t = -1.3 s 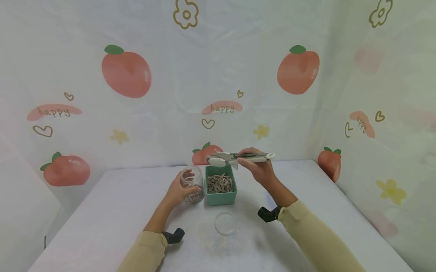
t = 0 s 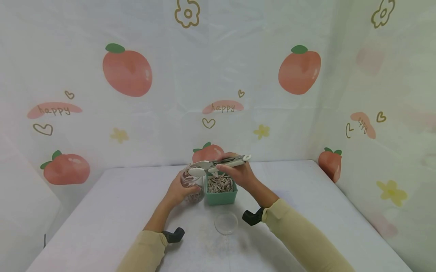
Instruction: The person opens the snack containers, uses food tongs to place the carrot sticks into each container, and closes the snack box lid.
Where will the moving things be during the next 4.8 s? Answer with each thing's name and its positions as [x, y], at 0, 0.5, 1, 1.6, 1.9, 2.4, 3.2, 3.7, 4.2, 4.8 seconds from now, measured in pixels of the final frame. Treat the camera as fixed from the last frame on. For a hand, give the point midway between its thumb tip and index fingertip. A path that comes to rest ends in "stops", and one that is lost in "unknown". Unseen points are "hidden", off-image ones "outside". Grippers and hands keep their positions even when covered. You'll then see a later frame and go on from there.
white-tipped metal tongs: [218, 165] [218, 165] [222, 162] [236, 160] [238, 163] [237, 170] [233, 174] stops
right hand: [215, 165] [216, 164] [221, 161] [233, 158] [236, 162] [235, 169] [231, 173] stops

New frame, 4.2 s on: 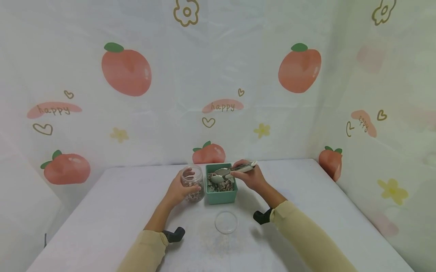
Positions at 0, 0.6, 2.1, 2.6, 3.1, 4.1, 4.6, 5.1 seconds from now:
white-tipped metal tongs: [233, 172] [233, 172] [242, 164] [243, 163] [239, 157] [219, 163] stops
bunch of pale snack sticks: [215, 181] [215, 181] [217, 169] [216, 165] [210, 159] [190, 166] [191, 172] hidden
right hand: [230, 172] [229, 172] [239, 163] [240, 161] [236, 155] [216, 161] [217, 165] [218, 164]

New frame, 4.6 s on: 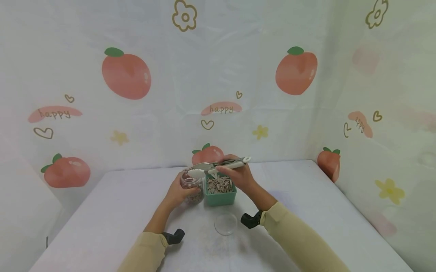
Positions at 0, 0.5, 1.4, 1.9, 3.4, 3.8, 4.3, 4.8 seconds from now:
white-tipped metal tongs: [218, 167] [218, 166] [236, 161] [238, 169] [232, 174] [231, 174] [232, 174] [234, 171]
right hand: [215, 166] [216, 166] [234, 160] [236, 168] [229, 174] [228, 174] [229, 174] [231, 171]

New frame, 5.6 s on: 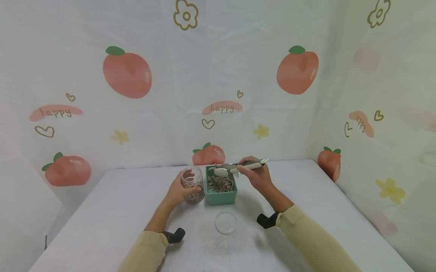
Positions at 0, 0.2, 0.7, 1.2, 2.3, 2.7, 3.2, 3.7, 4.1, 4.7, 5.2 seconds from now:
white-tipped metal tongs: [239, 167] [237, 168] [234, 170] [238, 167] [226, 153] [217, 156] [215, 165] [216, 167] [221, 166] [232, 164] [238, 166]
bunch of pale snack sticks: [216, 172] [215, 176] [213, 177] [214, 173] [200, 157] [190, 161] [190, 170] [190, 175] hidden hidden hidden
right hand: [235, 167] [233, 169] [231, 170] [235, 166] [222, 152] [213, 155] [212, 163] [213, 166] [218, 164] [231, 163] [237, 165]

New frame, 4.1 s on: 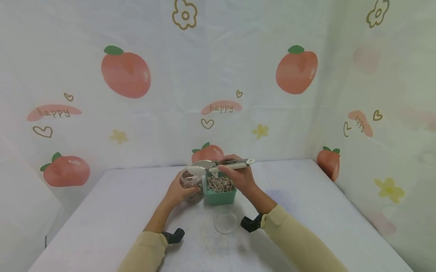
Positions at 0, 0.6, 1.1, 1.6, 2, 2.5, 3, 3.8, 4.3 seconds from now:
white-tipped metal tongs: [220, 166] [231, 164] [237, 166] stops
right hand: [218, 164] [231, 163] [236, 165] [236, 166] [234, 166] [234, 167] stops

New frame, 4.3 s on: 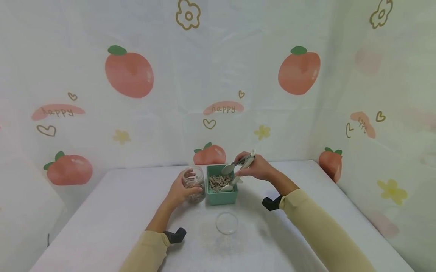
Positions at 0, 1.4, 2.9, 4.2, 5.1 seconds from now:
white-tipped metal tongs: [238, 168] [234, 172] [238, 164] [227, 154] [213, 160]
bunch of pale snack sticks: hidden [219, 183] [218, 174] [203, 161] [191, 173]
right hand: [234, 169] [231, 172] [235, 164] [224, 154] [209, 159]

